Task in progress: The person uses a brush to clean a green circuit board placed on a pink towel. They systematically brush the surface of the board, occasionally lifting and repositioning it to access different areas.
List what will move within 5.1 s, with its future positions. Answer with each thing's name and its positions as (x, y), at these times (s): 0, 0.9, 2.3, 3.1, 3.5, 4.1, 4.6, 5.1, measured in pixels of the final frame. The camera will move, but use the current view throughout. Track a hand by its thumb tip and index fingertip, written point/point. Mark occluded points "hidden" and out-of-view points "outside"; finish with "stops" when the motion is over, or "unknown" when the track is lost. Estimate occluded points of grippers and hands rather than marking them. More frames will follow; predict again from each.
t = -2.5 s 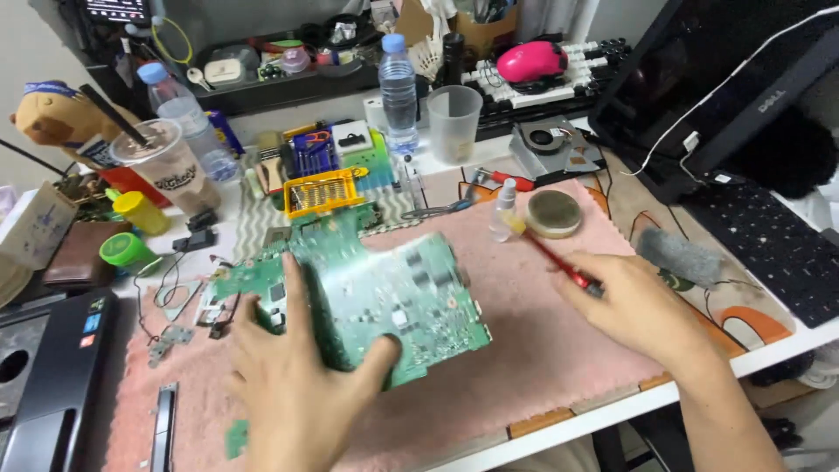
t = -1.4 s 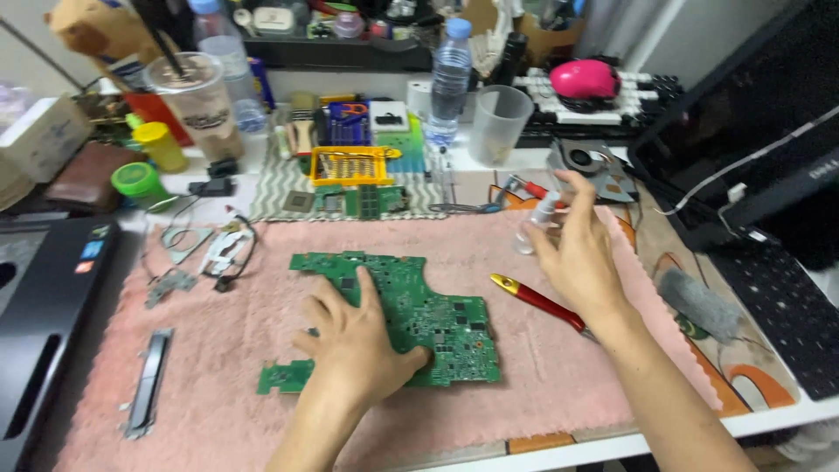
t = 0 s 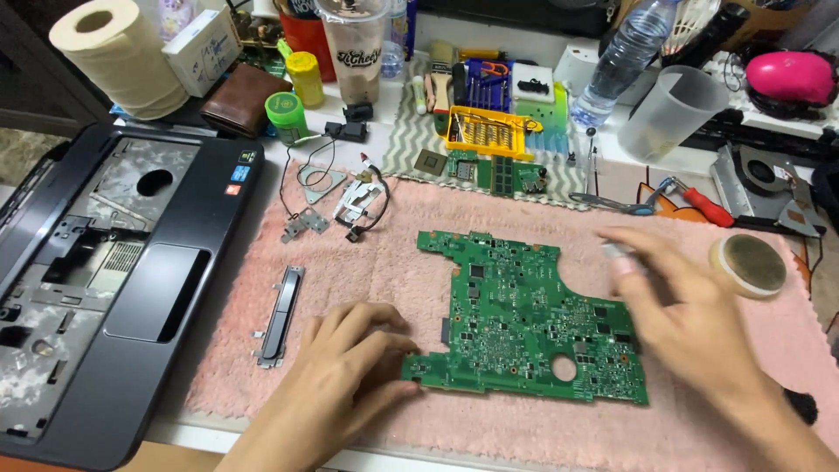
red and gold handled paintbrush: (793, 404) (793, 404) (793, 404) (793, 404) (793, 404) (726, 301) (413, 362) (366, 352)
small clear spray bottle: (627, 269) (550, 372) (711, 433) (711, 209) (682, 226) stops
left hand: (421, 392)/(417, 354) (417, 414)/(390, 317) (326, 361)/(337, 339) (355, 340)/(367, 326) (359, 347)/(379, 334) (418, 392)/(408, 353) (399, 402)/(396, 340) (394, 414)/(392, 326)
right hand: (617, 270)/(600, 235) (529, 366)/(504, 343) (686, 406)/(665, 378) (733, 188)/(745, 173) (710, 289)/(734, 248) (670, 329)/(643, 313) (431, 366)/(433, 354) (403, 371)/(399, 357)

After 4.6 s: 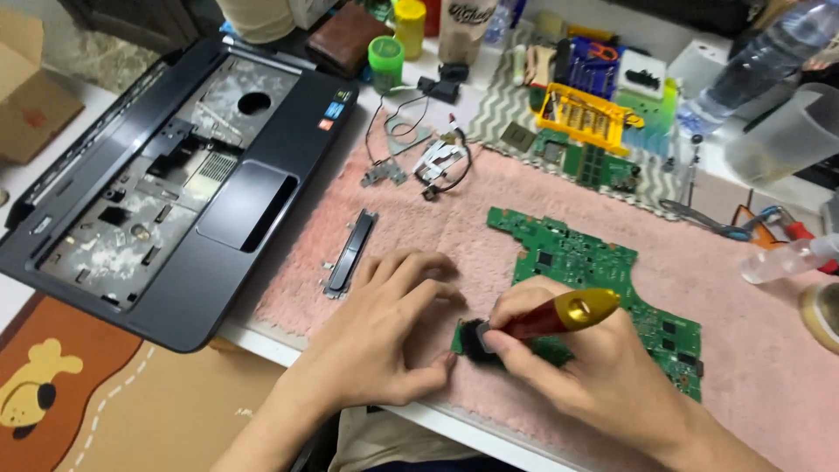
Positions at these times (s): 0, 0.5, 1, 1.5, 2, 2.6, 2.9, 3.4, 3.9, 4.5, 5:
red and gold handled paintbrush: (537, 321) (497, 309) (492, 305) (531, 331) (547, 340) (583, 350) (539, 351) (538, 295) (495, 251) (757, 325) (752, 346)
left hand: (450, 364)/(458, 305) (442, 374)/(456, 291) (444, 373)/(457, 291) (450, 361)/(456, 317) (454, 354)/(462, 324) (459, 351)/(469, 326) (454, 352)/(461, 322) (439, 355)/(449, 323) (448, 356)/(453, 319) (464, 368)/(462, 326) (463, 377)/(459, 335)
right hand: (495, 337)/(499, 326) (463, 335)/(459, 322) (454, 332)/(450, 318) (488, 348)/(474, 340) (510, 350)/(502, 359) (548, 359)/(542, 362) (527, 348)/(519, 361) (529, 294)/(517, 301) (497, 293)/(512, 300) (739, 316)/(690, 319) (726, 335)/(685, 354)

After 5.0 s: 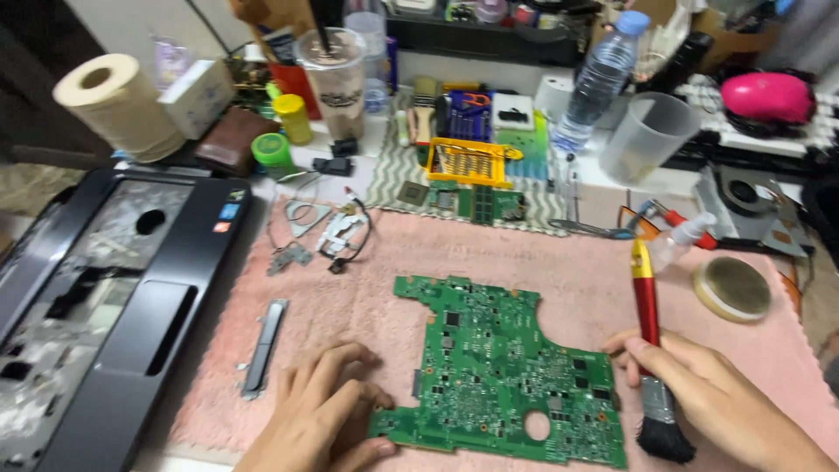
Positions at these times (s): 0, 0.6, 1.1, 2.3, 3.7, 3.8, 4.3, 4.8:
red and gold handled paintbrush: (650, 344) (448, 241) (479, 252) (588, 255) (660, 296) (668, 298) (670, 300) (532, 250)
left hand: (397, 449)/(389, 405) (410, 332)/(401, 247) (401, 302)/(399, 277) (412, 311)/(409, 257) (448, 256)/(430, 215) (440, 247)/(418, 224) (410, 239)/(411, 223) (407, 308)/(404, 277)
right hand: (633, 336)/(609, 361) (405, 261)/(403, 255) (439, 267)/(445, 270) (535, 273)/(532, 291) (595, 289)/(585, 285) (598, 291)/(588, 287) (600, 292)/(587, 284) (469, 276)/(463, 263)

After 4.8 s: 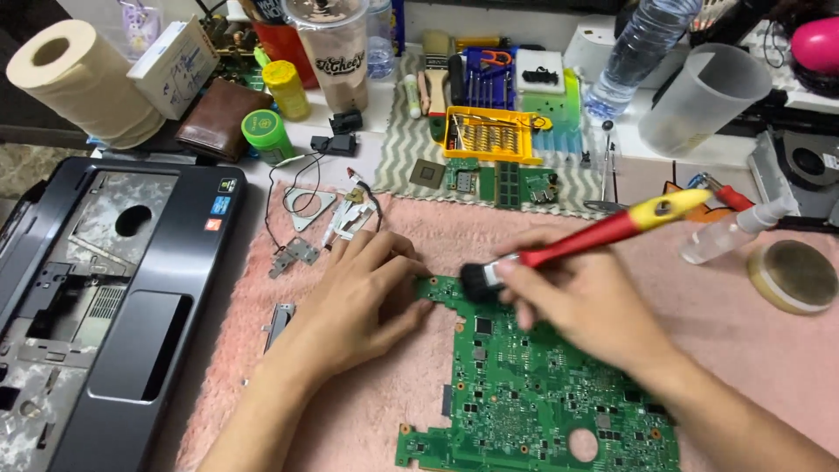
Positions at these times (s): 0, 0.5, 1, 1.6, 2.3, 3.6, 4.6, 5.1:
red and gold handled paintbrush: (577, 244) (506, 253) (522, 278) (550, 233) (550, 290) (603, 311) (584, 361) (520, 321)
left hand: (432, 313)/(427, 276) (429, 303)/(424, 279) (429, 303)/(428, 277) (432, 304)/(428, 283) (490, 402)/(493, 272) (484, 394)/(491, 279) (485, 397)/(486, 267) (472, 410)/(485, 272)
right hand: (502, 275)/(494, 258) (477, 294)/(466, 295) (489, 300)/(480, 313) (518, 284)/(506, 293) (525, 308)/(515, 320) (577, 342)/(566, 350) (539, 367)/(526, 361) (489, 340)/(491, 344)

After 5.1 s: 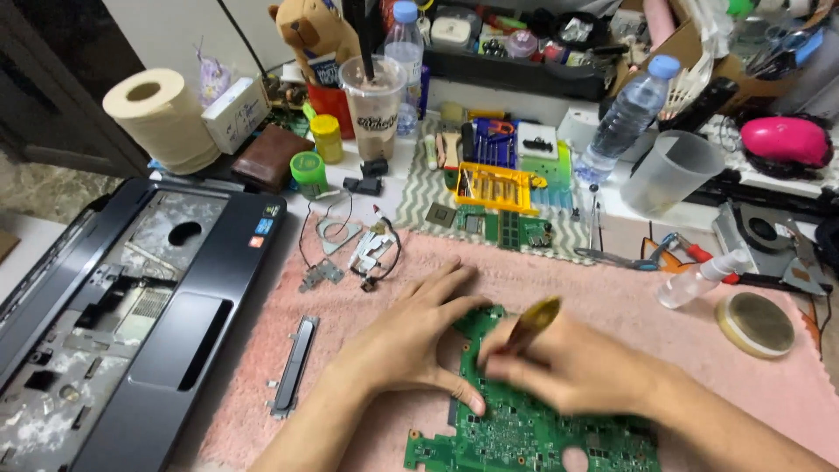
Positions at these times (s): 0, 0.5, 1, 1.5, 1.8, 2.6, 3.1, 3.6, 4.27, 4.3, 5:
red and gold handled paintbrush: (518, 338) (480, 351) (485, 330) (477, 312) (476, 279) (520, 269) (539, 247) (518, 291) (491, 377) (497, 371) (504, 333)
left hand: (473, 417)/(487, 297) (462, 431)/(488, 293) (466, 429)/(486, 286) (471, 418)/(484, 274) (443, 363)/(457, 280) (442, 341)/(456, 285) (453, 328)/(456, 302) (454, 325)/(455, 302) (448, 317)/(460, 298) (447, 317)/(459, 298) (456, 324)/(459, 302)
right hand: (490, 352)/(491, 359) (463, 359)/(461, 361) (472, 340)/(472, 349) (463, 329)/(467, 335) (453, 312)/(464, 328) (484, 296)/(472, 299) (504, 288)/(490, 278) (489, 318)/(479, 303) (467, 390)/(478, 387) (467, 398)/(477, 395) (479, 374)/(479, 374)

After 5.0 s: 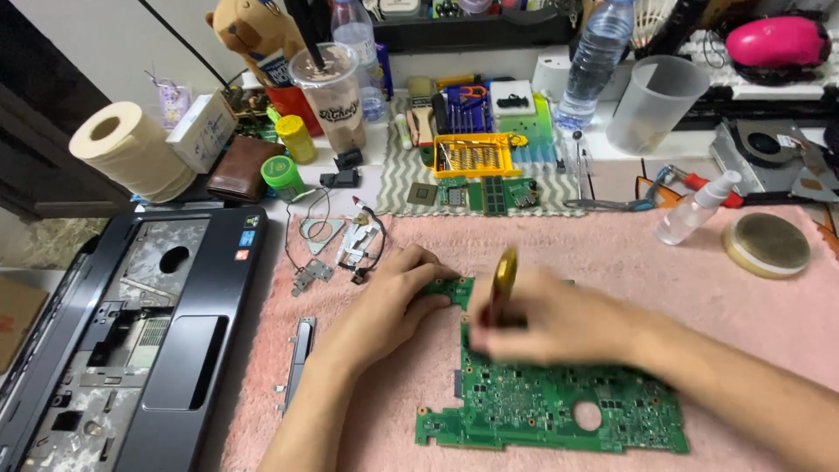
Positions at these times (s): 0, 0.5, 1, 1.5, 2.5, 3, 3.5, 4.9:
red and gold handled paintbrush: (497, 302) (508, 313) (510, 269) (506, 313) (493, 282) (496, 291) (501, 283) (557, 266)
right hand: (479, 347)/(479, 347) (479, 341)/(480, 345) (484, 314)/(490, 319) (471, 343)/(476, 342) (469, 311)/(478, 310) (478, 320)/(479, 321) (484, 318)/(485, 323) (529, 318)/(514, 316)

